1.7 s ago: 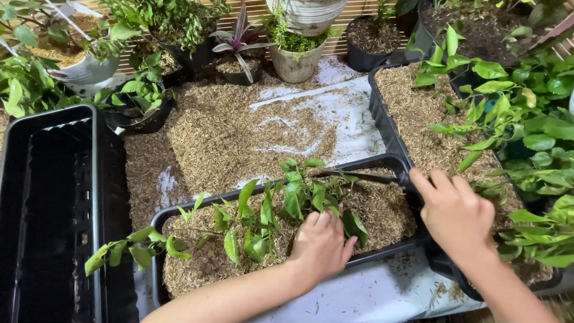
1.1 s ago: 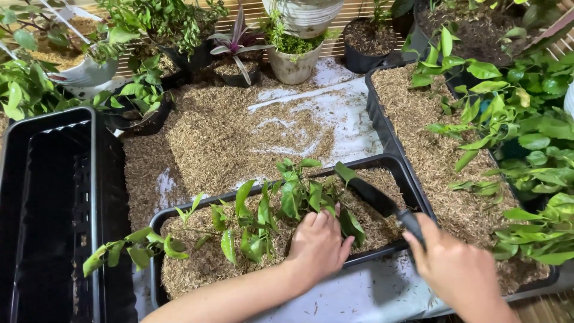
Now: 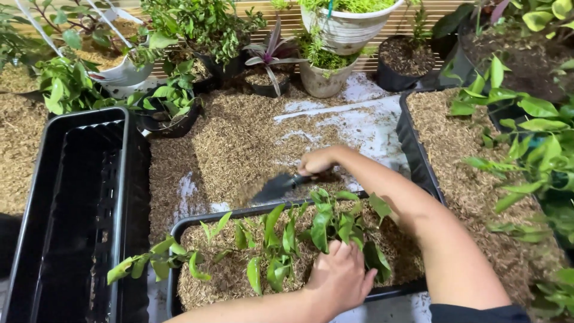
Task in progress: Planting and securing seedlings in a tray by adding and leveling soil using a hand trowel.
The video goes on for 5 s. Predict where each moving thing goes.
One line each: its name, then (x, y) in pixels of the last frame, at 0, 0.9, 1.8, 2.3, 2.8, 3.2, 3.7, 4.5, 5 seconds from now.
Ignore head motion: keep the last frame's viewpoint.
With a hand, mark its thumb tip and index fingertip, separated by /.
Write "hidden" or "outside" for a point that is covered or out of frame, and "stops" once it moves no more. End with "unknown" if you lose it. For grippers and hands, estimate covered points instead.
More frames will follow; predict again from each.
black hand trowel: (285, 183) (301, 129) (442, 239) (439, 251) (432, 232) (420, 236) (417, 232) (403, 250) (401, 242)
left hand: (378, 272)/(349, 256) (375, 269)/(344, 263) (382, 285)/(358, 277) (383, 294)/(359, 273) (387, 303)/(374, 258) (384, 305)/(362, 245) (386, 300)/(359, 241) stops
right hand: (310, 173)/(313, 176) (318, 134)/(320, 145) (473, 266)/(468, 255) (466, 282)/(468, 263) (472, 259)/(459, 240) (466, 270)/(446, 244) (455, 262)/(442, 244) (433, 281)/(412, 260) (427, 264)/(409, 248)

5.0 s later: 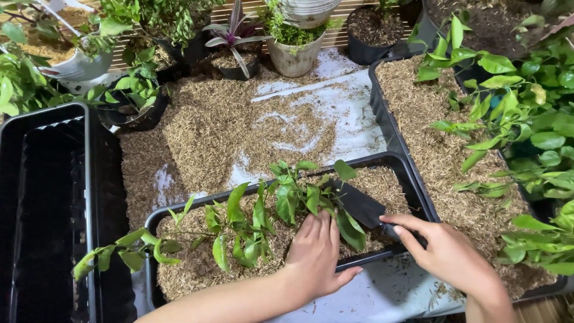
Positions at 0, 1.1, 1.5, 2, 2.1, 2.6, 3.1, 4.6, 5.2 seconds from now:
black hand trowel: (372, 214) (372, 190) (377, 204) (373, 220) (372, 220) (374, 227) (387, 175) (272, 112) (365, 154)
left hand: (363, 270)/(335, 218) (365, 269)/(336, 217) (365, 269)/(336, 215) (365, 269)/(335, 218) (364, 269)/(334, 217) (363, 272)/(335, 220) (361, 272)/(338, 222) (363, 271)/(341, 218) (359, 275)/(350, 234)
right hand: (397, 233)/(381, 219) (393, 207)/(378, 186) (397, 224)/(383, 203) (389, 244)/(377, 225) (390, 244)/(376, 224) (394, 255)/(380, 234) (412, 216)/(397, 187) (300, 122)/(285, 109) (407, 188)/(389, 162)

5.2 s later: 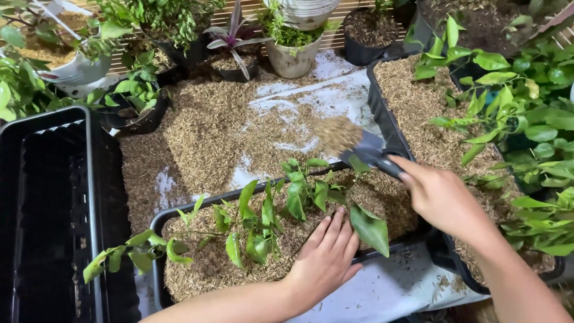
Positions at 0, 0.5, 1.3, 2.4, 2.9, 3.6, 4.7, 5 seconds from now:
black hand trowel: (366, 151) (409, 219) (404, 203) (375, 187) (368, 183) (349, 181) (326, 181) (326, 180)
left hand: (365, 269)/(353, 229) (362, 269)/(358, 236) (366, 270)/(343, 218) stops
right hand: (408, 182)/(390, 157) (457, 259)/(438, 222) (453, 228)/(435, 211) (399, 188)/(386, 187) (391, 178)/(374, 177) (364, 171)/(387, 175) (334, 180)/(356, 184) (341, 170)/(368, 185)

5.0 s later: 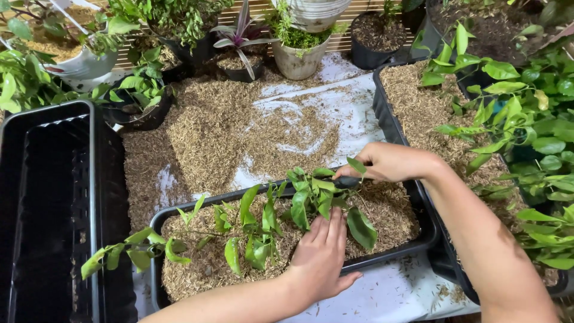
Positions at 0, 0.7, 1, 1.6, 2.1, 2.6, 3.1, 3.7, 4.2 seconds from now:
black hand trowel: (328, 184) (351, 185) (374, 192) (380, 216) (389, 220) (382, 223) stops
left hand: (365, 275)/(347, 220) (365, 274)/(347, 220) (366, 273)/(347, 220) (367, 272)/(344, 221) (362, 277)/(342, 223) (365, 274)/(342, 222) (369, 261)/(346, 214) (367, 249)/(344, 205) (367, 248)/(344, 206)
right hand: (344, 174)/(370, 190) (369, 184)/(363, 188) (405, 197)/(389, 190) (401, 240)/(390, 218) (416, 251)/(404, 227) (404, 260)/(395, 232) (405, 254)/(398, 228) (400, 252)/(394, 226) (401, 251)/(395, 227)

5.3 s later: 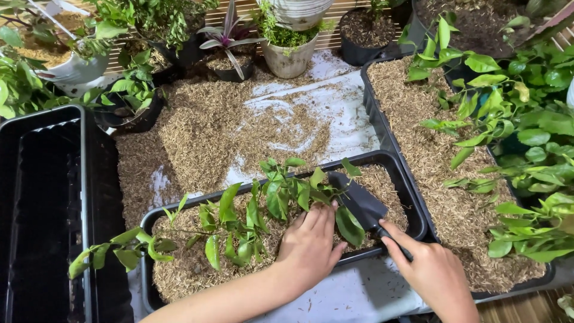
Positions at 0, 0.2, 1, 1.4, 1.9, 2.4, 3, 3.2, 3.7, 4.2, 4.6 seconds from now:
black hand trowel: (370, 215) (378, 217) (396, 217) (379, 208) (374, 213) (363, 153) (299, 133) (276, 142) (260, 172) (243, 143) (244, 124)
left hand: (348, 245)/(331, 207) (350, 246)/(333, 208) (353, 259)/(339, 222) (353, 257)/(335, 218) (352, 255)/(333, 215) (338, 276)/(327, 227) stops
right hand: (387, 246)/(381, 220) (400, 246)/(394, 223) (411, 251)/(409, 227) (404, 226)/(389, 210) (401, 233)/(388, 215) (385, 182)/(383, 157) (325, 139)/(313, 129) (300, 147)/(292, 147) (283, 164)/(271, 168) (262, 144)/(254, 140) (267, 127)/(255, 119)

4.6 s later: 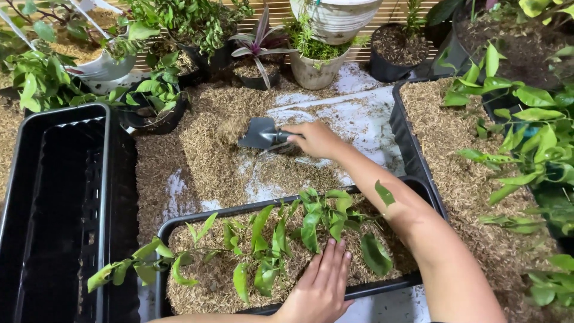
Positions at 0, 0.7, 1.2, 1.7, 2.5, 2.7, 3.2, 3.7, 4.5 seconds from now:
black hand trowel: (267, 135) (347, 158) (396, 197) (463, 285) (410, 284) (445, 289) (464, 269) (381, 169) (301, 170)
left hand: (359, 306)/(349, 255) (357, 306)/(348, 254) (359, 306)/(347, 255) (351, 297)/(312, 249) (349, 300)/(333, 253) (357, 309)/(353, 254) (358, 307)/(341, 249) (351, 303)/(330, 243) (353, 303)/(327, 240)
right hand: (291, 140)/(279, 130) (375, 168)/(366, 153) (446, 230)/(433, 202) outside/(505, 288) (453, 322)/(441, 293) outside/(477, 298) (523, 307)/(510, 278) (415, 200)/(398, 169) (424, 198)/(401, 195)

